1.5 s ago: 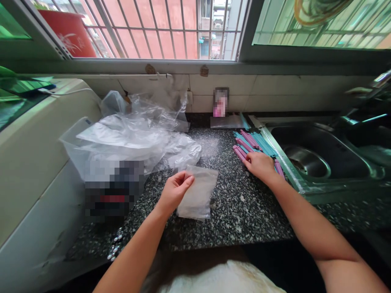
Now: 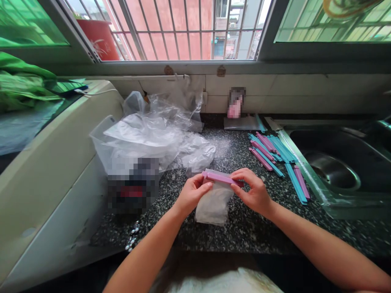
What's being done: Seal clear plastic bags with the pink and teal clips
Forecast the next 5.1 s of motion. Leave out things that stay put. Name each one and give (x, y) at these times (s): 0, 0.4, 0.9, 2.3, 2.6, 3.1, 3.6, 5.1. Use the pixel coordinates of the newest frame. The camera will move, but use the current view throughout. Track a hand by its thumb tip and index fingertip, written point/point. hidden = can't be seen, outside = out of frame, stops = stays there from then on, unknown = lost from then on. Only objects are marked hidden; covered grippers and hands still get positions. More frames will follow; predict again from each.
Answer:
pink sealing clip: (222, 178) (221, 182) (221, 183) (219, 182) (219, 181) (220, 179) (237, 178) (244, 176)
left hand: (214, 183)/(215, 181) (207, 176)/(213, 182) (207, 175)/(209, 185) (204, 174)/(206, 183) (206, 174)/(208, 182) (202, 172)/(205, 181) (197, 169)/(199, 178) (209, 179)/(209, 177)
right hand: (233, 184)/(232, 182) (232, 187)/(229, 184) (233, 188)/(230, 186) (233, 187)/(230, 184) (234, 185)/(231, 181) (238, 182)/(237, 180) (243, 180)/(241, 181) (241, 176)/(241, 176)

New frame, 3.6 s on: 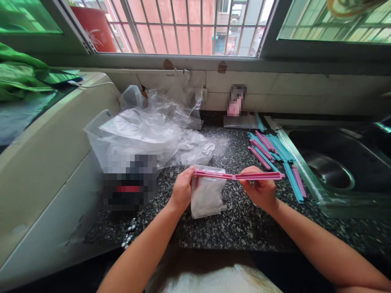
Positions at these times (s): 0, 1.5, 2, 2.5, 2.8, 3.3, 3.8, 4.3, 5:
pink sealing clip: (236, 177) (243, 174) (238, 176) (240, 177) (239, 177) (236, 178) (234, 178) (235, 181) (226, 183)
left hand: (195, 167)/(197, 176) (208, 177)/(207, 175) (212, 182)/(214, 179) (212, 183)/(213, 181) (210, 178)/(209, 176) (206, 173)/(204, 174) (206, 172)/(202, 174) (205, 173)/(202, 176) (207, 175)/(205, 176)
right hand: (242, 179)/(240, 180) (241, 174)/(240, 174) (236, 177)/(235, 178) (238, 178)/(237, 179) (237, 179)/(235, 179) (233, 180)/(233, 180) (234, 180)/(234, 179) (236, 183)/(236, 180) (238, 185)/(237, 181)

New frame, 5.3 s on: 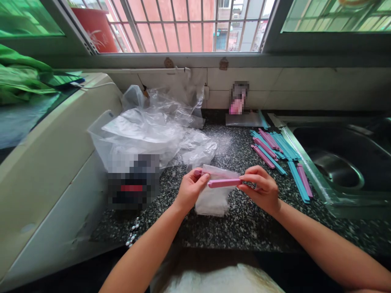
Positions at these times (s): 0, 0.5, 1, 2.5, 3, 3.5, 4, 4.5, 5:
small clear plastic bag: (214, 193) (215, 193) (215, 195) (221, 185) (226, 187) (215, 188) (212, 195) (227, 183) (250, 135)
pink sealing clip: (222, 181) (219, 176) (220, 176) (227, 168) (229, 167) (215, 172) (217, 176) (231, 163) (263, 125)
left hand: (210, 175)/(209, 176) (212, 177)/(209, 178) (214, 177)/(211, 178) (221, 186)/(218, 189) (224, 193)/(219, 194) (208, 173)/(210, 174) (212, 174)/(209, 179) (229, 170)/(226, 168) (241, 134)/(237, 130)
right hand: (240, 184)/(239, 180) (237, 180)/(238, 176) (235, 180)/(236, 175) (240, 173)/(241, 174) (243, 171)/(243, 172) (226, 190)/(229, 192) (233, 181)/(233, 170) (247, 169)/(244, 167) (268, 131)/(268, 132)

